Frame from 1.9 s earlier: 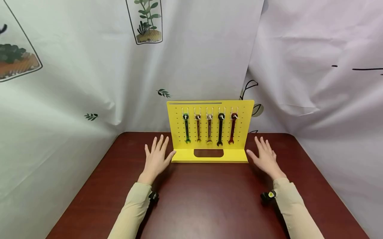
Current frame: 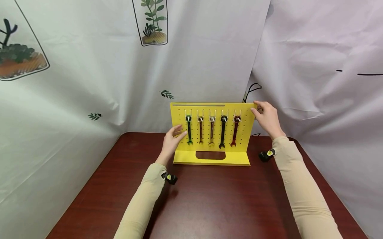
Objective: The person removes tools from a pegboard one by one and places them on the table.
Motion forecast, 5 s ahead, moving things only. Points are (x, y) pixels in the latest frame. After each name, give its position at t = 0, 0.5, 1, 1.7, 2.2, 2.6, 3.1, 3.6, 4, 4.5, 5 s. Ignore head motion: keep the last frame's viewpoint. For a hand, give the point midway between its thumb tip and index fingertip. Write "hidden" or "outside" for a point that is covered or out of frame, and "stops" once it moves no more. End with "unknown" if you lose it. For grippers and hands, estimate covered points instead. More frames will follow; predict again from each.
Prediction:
green combination wrench: (189, 131) (189, 131) (190, 130) (189, 133) (188, 135) (188, 135) (185, 133) (176, 133) (167, 134) (163, 138) (161, 146)
left hand: (181, 128) (186, 126) (188, 125) (187, 129) (186, 131) (185, 131) (182, 128) (173, 129) (164, 130) (160, 134) (158, 140)

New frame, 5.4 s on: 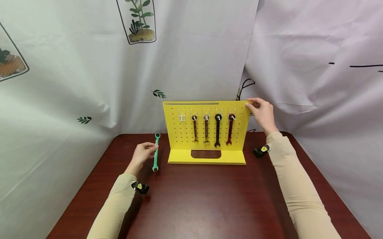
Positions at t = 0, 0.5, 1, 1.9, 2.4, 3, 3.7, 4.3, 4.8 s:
green combination wrench: (156, 152) (159, 158) (159, 160) (161, 157) (161, 157) (160, 158) (160, 158) (161, 153) (161, 153)
left hand: (153, 147) (155, 154) (156, 156) (158, 155) (158, 155) (158, 155) (158, 152) (170, 137) (182, 130)

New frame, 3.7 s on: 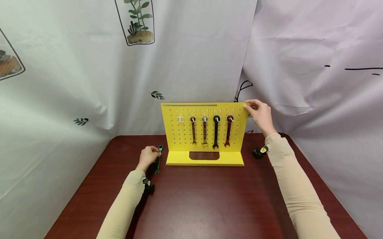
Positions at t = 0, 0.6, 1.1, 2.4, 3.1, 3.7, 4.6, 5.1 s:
gold combination wrench: (194, 131) (194, 131) (194, 131) (194, 131) (193, 132) (194, 134) (194, 137) (185, 137)
left hand: (156, 154) (168, 139) (181, 132) (192, 127) (192, 126) (192, 128) (193, 131) (184, 130)

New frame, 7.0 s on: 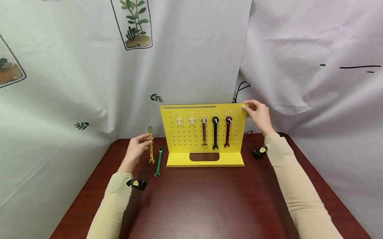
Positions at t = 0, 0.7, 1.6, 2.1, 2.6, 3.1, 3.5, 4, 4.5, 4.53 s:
gold combination wrench: (151, 145) (149, 152) (151, 159) (151, 161) stops
left hand: (147, 138) (145, 146) (146, 156) (147, 156) (148, 157) (148, 158) (149, 159) (149, 159) (150, 154) (151, 153)

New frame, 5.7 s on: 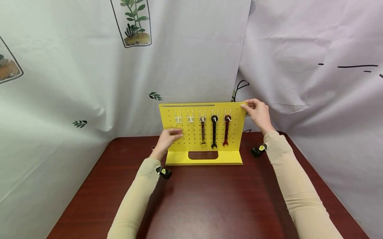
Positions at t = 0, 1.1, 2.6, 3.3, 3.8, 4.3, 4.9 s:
silver combination wrench: (203, 131) (203, 131) (203, 133) (203, 134) (203, 137) (197, 138) (176, 137)
left hand: (180, 133) (200, 131) (201, 129) (202, 131) (201, 133) (195, 134) (174, 132)

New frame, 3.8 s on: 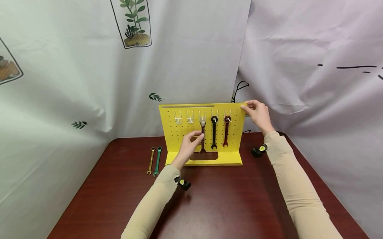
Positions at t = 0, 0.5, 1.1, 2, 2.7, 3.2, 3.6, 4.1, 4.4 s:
silver combination wrench: (203, 137) (197, 139) (176, 137) (151, 136) (145, 141) (140, 148) (138, 154) (140, 157) (141, 159)
left hand: (201, 134) (195, 135) (174, 133) (146, 132) (140, 135) (136, 141) (133, 148) (135, 151) (136, 153)

